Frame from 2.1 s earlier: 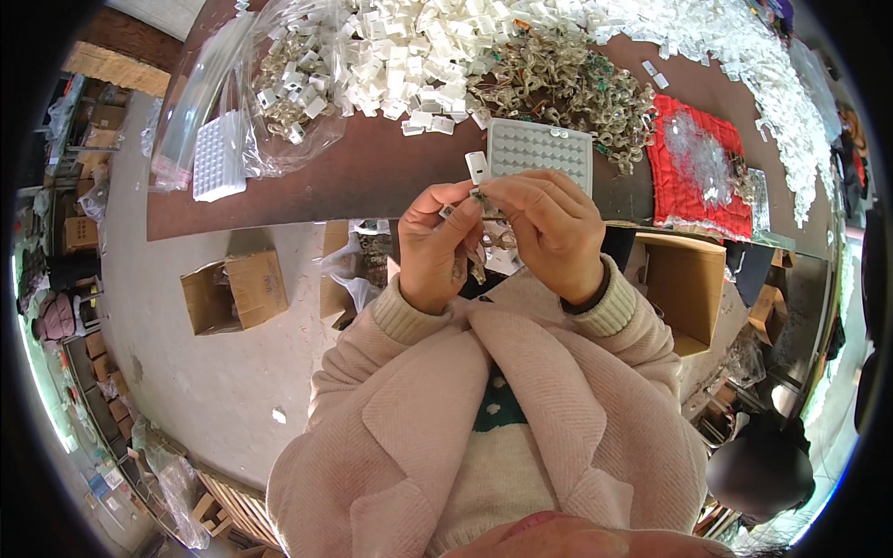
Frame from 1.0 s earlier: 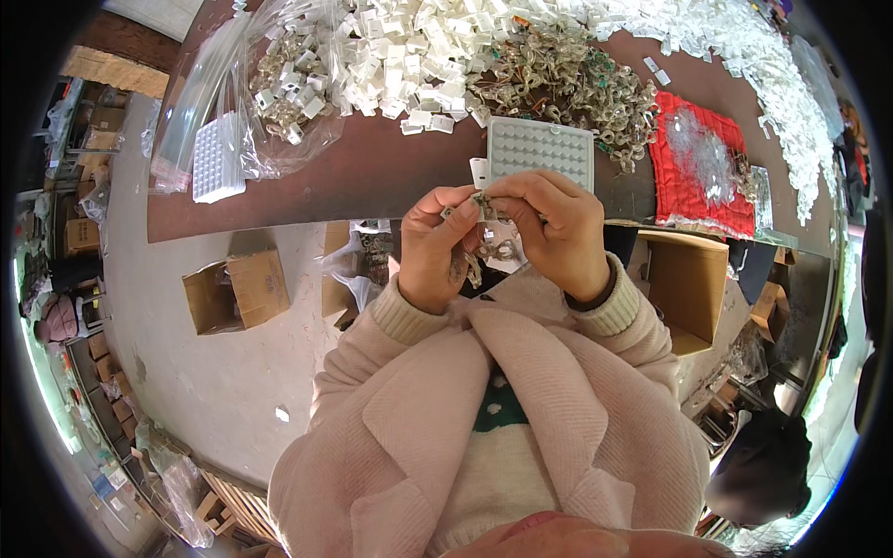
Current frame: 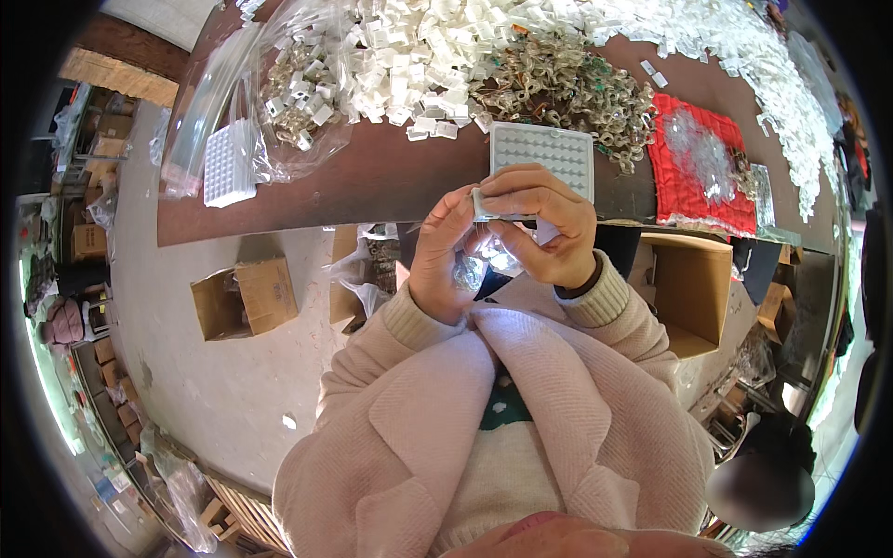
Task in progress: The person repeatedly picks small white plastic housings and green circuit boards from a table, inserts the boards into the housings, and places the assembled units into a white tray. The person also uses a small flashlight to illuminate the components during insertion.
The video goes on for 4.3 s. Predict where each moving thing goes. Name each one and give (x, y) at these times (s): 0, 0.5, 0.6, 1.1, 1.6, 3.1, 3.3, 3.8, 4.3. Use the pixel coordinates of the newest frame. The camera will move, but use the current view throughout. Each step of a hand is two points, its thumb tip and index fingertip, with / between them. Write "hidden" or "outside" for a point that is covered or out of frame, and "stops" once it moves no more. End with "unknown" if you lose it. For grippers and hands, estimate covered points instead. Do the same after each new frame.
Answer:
white hinged plastic housing: (480, 204) (468, 207) (471, 202) (496, 209) (499, 212) (509, 219) (509, 219) (288, 87) hidden
green circuit board with LED wire bundle: (481, 254) (481, 265) (483, 257) (513, 254) (515, 258) (512, 257) (511, 256) hidden hidden
left hand: (459, 201)/(475, 185) (459, 223)/(474, 189) (475, 224)/(477, 188) (477, 205)/(490, 194) (484, 208)/(494, 198) (498, 220)/(500, 206) (498, 221)/(499, 207) (324, 73)/(312, 62) (426, 140)/(434, 120)
right hand: (495, 226)/(491, 207) (494, 229)/(483, 210) (505, 239)/(490, 210) (679, 177)/(683, 171) (683, 173)/(686, 171) (527, 222)/(528, 209) (532, 220)/(527, 210) (534, 221)/(535, 201) (560, 208)/(559, 195)

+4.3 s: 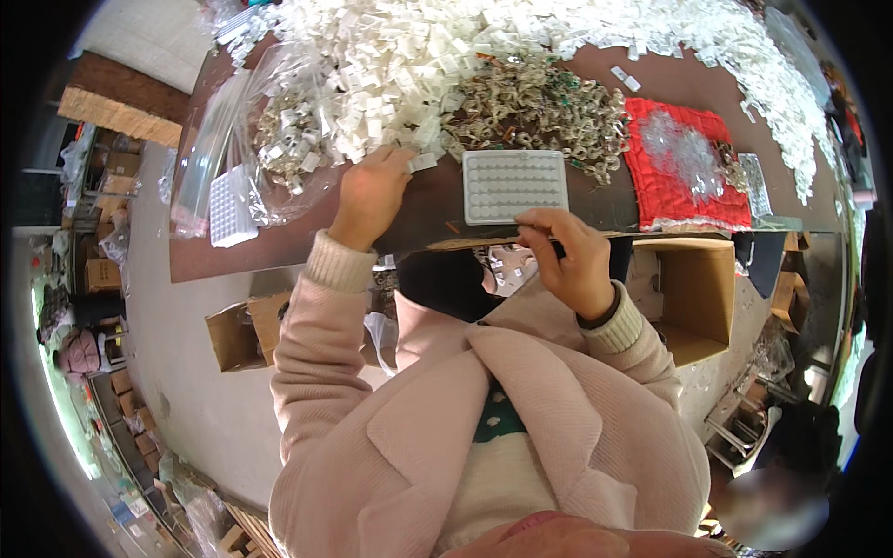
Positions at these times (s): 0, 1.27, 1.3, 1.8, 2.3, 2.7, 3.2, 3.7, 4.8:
white hinged plastic housing: hidden (476, 236) (475, 237) (452, 227) (445, 233) (438, 224) (432, 219) (411, 212) (448, 209)
white hinged plastic housing: (421, 162) (405, 170) stops
green circuit board with LED wire bundle: (553, 241) (494, 242) (494, 242) (501, 250) (494, 253) (491, 253) (486, 244) (458, 249) (462, 266)
left hand: (406, 175)/(411, 156) (467, 264)/(473, 226) (467, 266)/(472, 229) (454, 256)/(449, 228) (457, 260)/(442, 239) (450, 252)/(428, 237) (435, 249)/(421, 236) (408, 234)/(405, 221) (431, 230)/(434, 214)
right hand: (533, 228)/(529, 215) (508, 241)/(499, 229) (507, 243)/(499, 231) (495, 247)/(489, 234) (482, 257)/(474, 243) (472, 259)/(468, 238) (466, 245)/(487, 231) (503, 226)/(503, 211) (498, 222)/(495, 202)

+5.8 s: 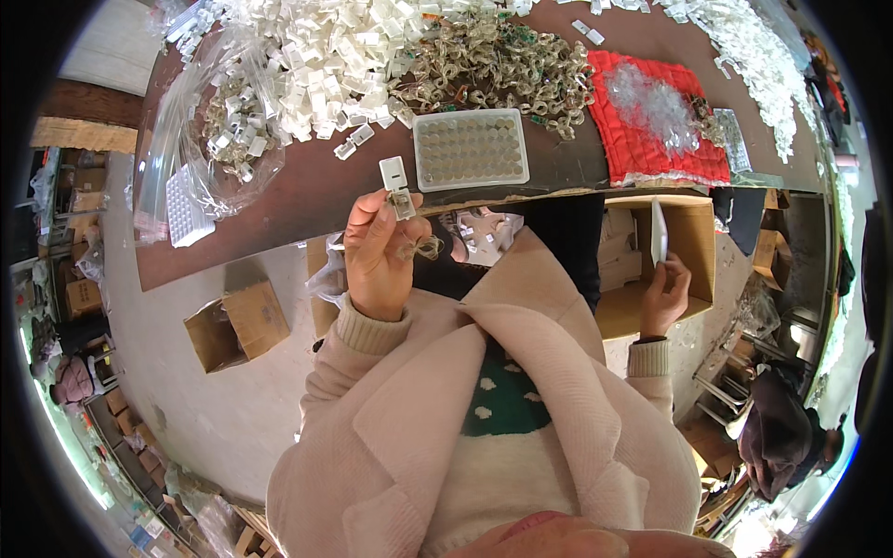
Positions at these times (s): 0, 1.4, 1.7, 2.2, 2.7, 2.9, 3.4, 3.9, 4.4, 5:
white hinged plastic housing: (398, 188) (409, 197) (426, 197) (453, 185) (457, 198) (442, 189) (450, 162) (463, 185) (450, 216) (441, 212)
green circuit board with LED wire bundle: (421, 248) (429, 256) (436, 257) (464, 241) (445, 251) (459, 247) (423, 226) (447, 249) (439, 263) (447, 268)
left hand: (377, 211)/(384, 195) (388, 217)/(399, 203) (403, 216)/(412, 200) (436, 210)/(439, 190) (439, 223)/(439, 208) (438, 230)/(441, 208) (434, 212)/(430, 168) (472, 235)/(468, 196) (429, 216)/(442, 201) (419, 208)/(445, 191)
right hand: (657, 263)/(664, 259) (529, 173)/(526, 159) (519, 176)/(515, 164) (479, 204)/(472, 187) (469, 212)/(468, 193) (462, 213)/(454, 196) (458, 226)/(469, 190) (482, 226)/(489, 180) (462, 217)/(461, 199) (457, 228)/(448, 213)

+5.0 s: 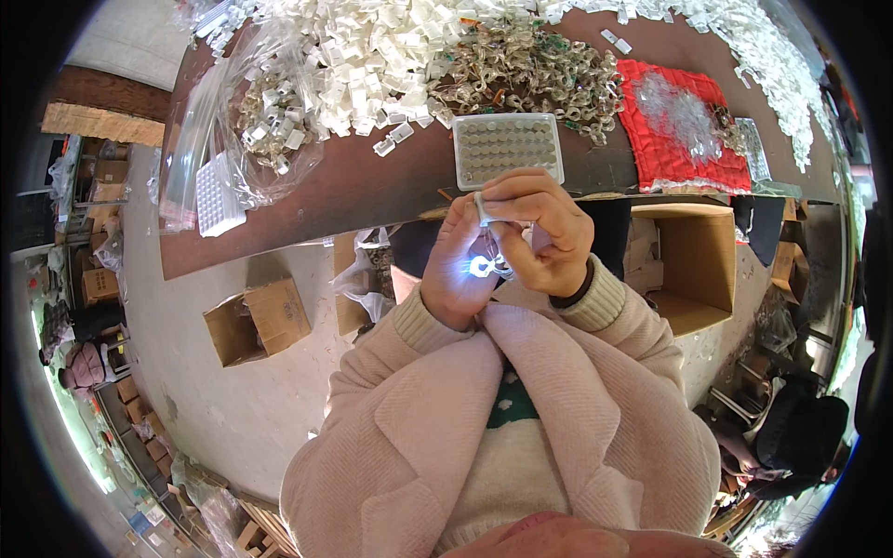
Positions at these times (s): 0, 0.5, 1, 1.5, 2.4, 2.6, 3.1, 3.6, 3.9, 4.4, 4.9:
white hinged plastic housing: (481, 209) (487, 209) (483, 206) (507, 203) (511, 215) (505, 213) (497, 216) (508, 197) hidden hidden hidden
green circuit board with LED wire bundle: (484, 265) (489, 259) (484, 250) (506, 248) (516, 257) (504, 251) (501, 257) hidden hidden hidden hidden
green circuit board with LED wire bundle: hidden hidden hidden hidden hidden (595, 136) (596, 133) (537, 188) (510, 198) (503, 201) (522, 199)
left hand: (459, 205)/(484, 190) (465, 197)/(483, 207) (471, 200)/(484, 210) (495, 204)/(501, 189) (495, 219)/(497, 203) (489, 207)/(500, 194) (485, 204)/(502, 199) (512, 198)/(517, 188) (493, 195)/(500, 190) (475, 203)/(481, 199) (386, 156)/(376, 140)
right hand: (497, 224)/(491, 209) (601, 180)/(604, 159) (661, 147)/(665, 142) (633, 156)/(631, 148) (531, 215)/(529, 206) (571, 164)/(574, 146) (601, 125)/(607, 115) (544, 202)/(541, 162) (519, 211)/(516, 180) (510, 213)/(511, 190) (525, 202)/(521, 187)

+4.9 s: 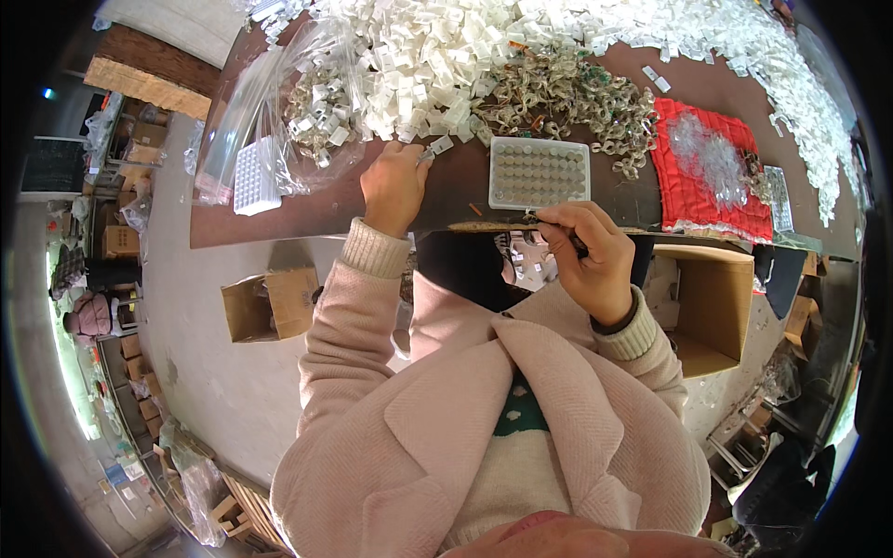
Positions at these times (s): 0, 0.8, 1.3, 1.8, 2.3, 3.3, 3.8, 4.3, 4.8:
white hinged plastic housing: hidden (476, 228) (468, 241) (462, 244) (461, 237) (480, 228) (486, 235) stops
white hinged plastic housing: (433, 151) (504, 201) (495, 215) (491, 207) (482, 204) (515, 202) (521, 210) stops
green circuit board with LED wire bundle: (547, 223) (543, 223) (530, 235) (534, 245) (518, 245) (524, 252) (520, 258) stops
left hand: (424, 164)/(417, 147) (500, 223)/(499, 205) (503, 243)/(488, 224) (496, 235)/(480, 221) (481, 229)/(473, 215) (497, 219)/(499, 206) (506, 229)/(510, 214) (508, 231)/(511, 221) (502, 225)/(506, 215)
right hand: (550, 227)/(548, 212) (539, 229)/(539, 211) (523, 243)/(521, 224) (520, 243)/(520, 223) (507, 244)/(504, 224) (565, 207)/(566, 192) (541, 235)/(534, 213) (534, 246)/(523, 218) (572, 209)/(566, 195)

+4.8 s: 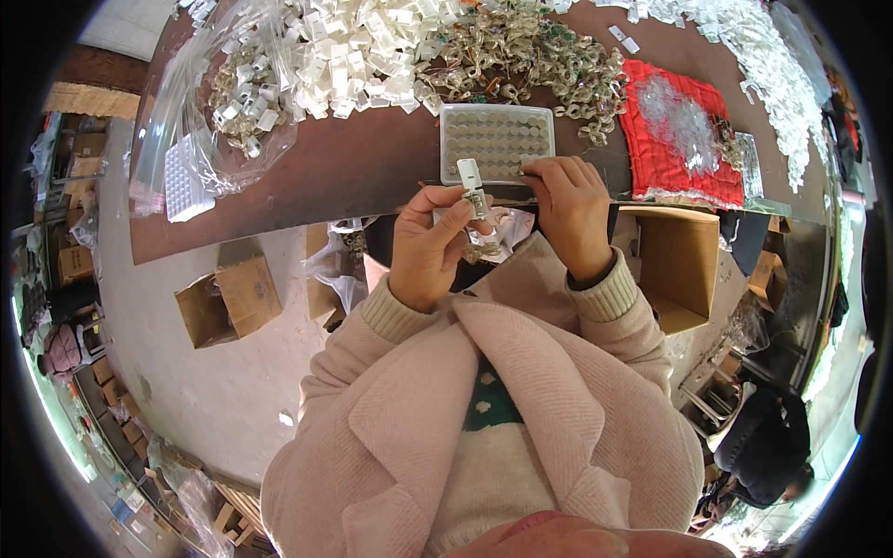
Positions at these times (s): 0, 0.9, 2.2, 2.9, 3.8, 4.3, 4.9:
white hinged plastic housing: (440, 216) hidden hidden hidden (458, 225) (445, 230) (227, 112)
white hinged plastic housing: (473, 187) (466, 195) (483, 216) (478, 213) (502, 222) (494, 224) (240, 90)
green circuit board with LED wire bundle: (481, 248) (465, 258) (493, 267) (479, 258) (481, 262) (486, 258) hidden
left hand: (458, 204)/(462, 192) (448, 210)/(457, 195) (463, 215)/(476, 201) (458, 207)/(473, 193) (487, 223)/(489, 202) (481, 223)/(482, 204) (260, 84)/(247, 73)
right hand: (535, 180)/(529, 166) (494, 216)/(493, 180) (520, 238)/(515, 206) (650, 165)/(651, 157) (522, 239)/(528, 219) (519, 227)/(517, 213) (513, 223)/(516, 200)

